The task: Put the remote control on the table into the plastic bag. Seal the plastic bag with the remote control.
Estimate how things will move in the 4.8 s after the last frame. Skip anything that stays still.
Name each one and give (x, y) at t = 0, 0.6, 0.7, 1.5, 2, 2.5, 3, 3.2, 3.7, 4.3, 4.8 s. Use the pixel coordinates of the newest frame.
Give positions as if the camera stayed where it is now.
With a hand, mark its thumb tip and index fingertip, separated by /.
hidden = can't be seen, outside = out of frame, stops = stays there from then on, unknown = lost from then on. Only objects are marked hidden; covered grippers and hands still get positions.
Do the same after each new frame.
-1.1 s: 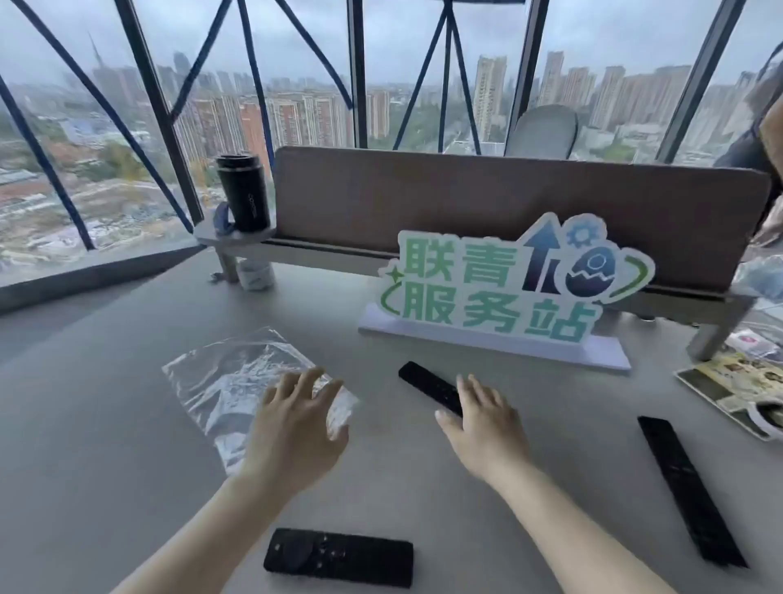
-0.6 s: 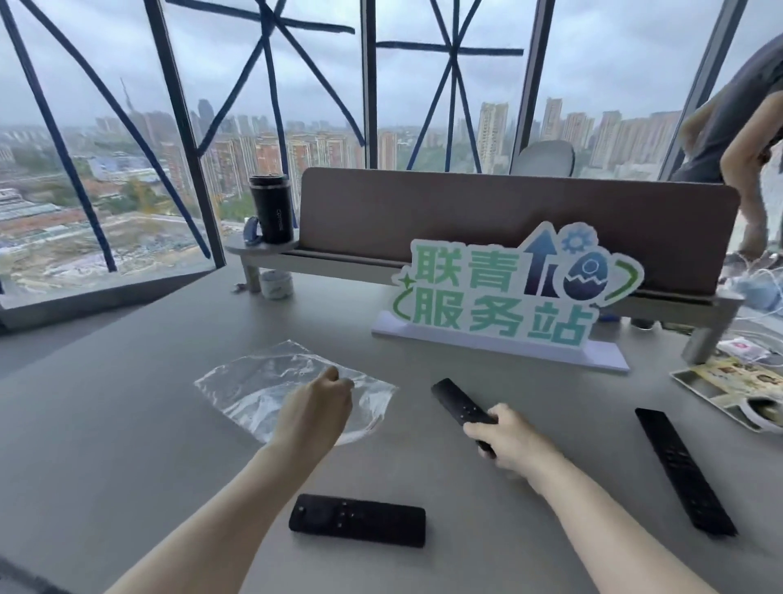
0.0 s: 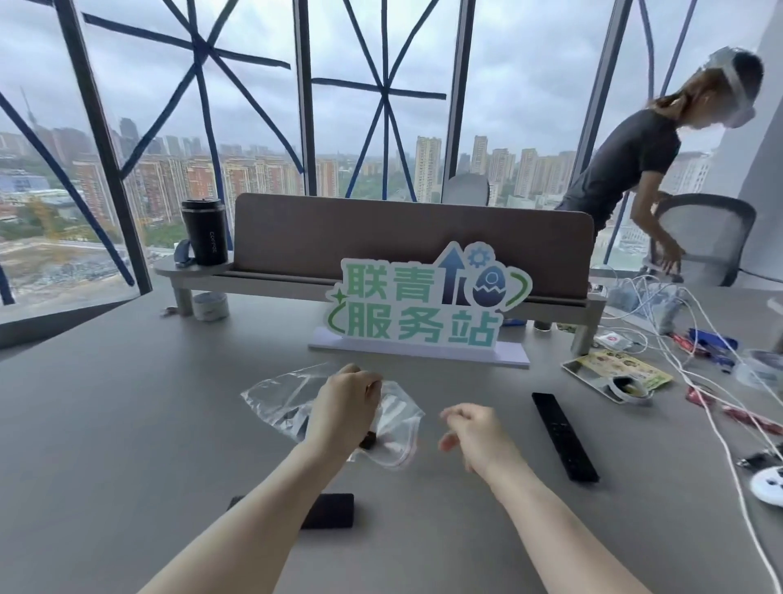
clear plastic zip bag: (333, 413) (337, 420) (337, 423) (305, 397) (252, 380) (294, 428) (287, 457) (302, 432) (336, 396) (418, 439) (439, 446)
long black remote control: (564, 436) (525, 446) (486, 461) (289, 453) (244, 428) (300, 453) hidden hidden hidden hidden hidden
black remote control: (297, 511) (297, 511) (297, 511) (297, 511) (298, 501) (327, 432) hidden hidden hidden hidden hidden
left hand: (373, 383)/(382, 385) (368, 401)/(378, 400) (369, 400)/(378, 402) (285, 330)/(296, 333) (209, 306)/(220, 311) (296, 338)/(301, 342) (303, 386)/(307, 371) (253, 467)/(269, 427) (251, 292)/(243, 288) (336, 340)/(334, 348) (380, 323)/(381, 326)
right hand: (454, 413)/(439, 417) (523, 456)/(533, 474) (494, 468)/(496, 487) (391, 449)/(395, 462) (319, 514)/(340, 501) (346, 424)/(363, 455) (340, 412)/(333, 426) (363, 379)/(345, 385) (413, 268)/(399, 273) (474, 304)/(467, 328) (395, 324)/(404, 330)

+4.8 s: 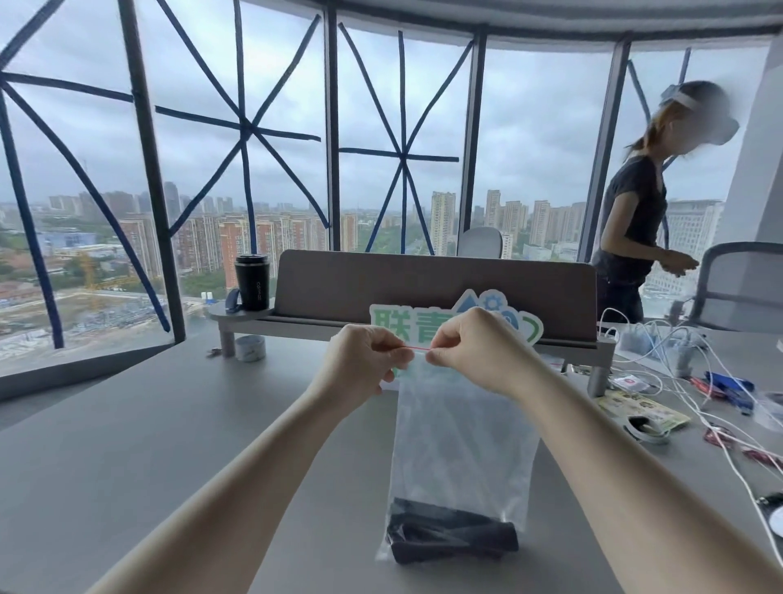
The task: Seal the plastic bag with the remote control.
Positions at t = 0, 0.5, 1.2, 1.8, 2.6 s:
clear plastic zip bag: (460, 453) (463, 451) (453, 449) (387, 421) (287, 343)
left hand: (410, 354)/(411, 356) (419, 352)/(420, 359) (400, 349)/(403, 357) (324, 333)/(329, 340) (230, 295)/(232, 296)
right hand: (422, 354)/(430, 359) (428, 353)/(430, 361) (428, 341)/(431, 349) (465, 352)/(472, 364) (329, 293)/(338, 304)

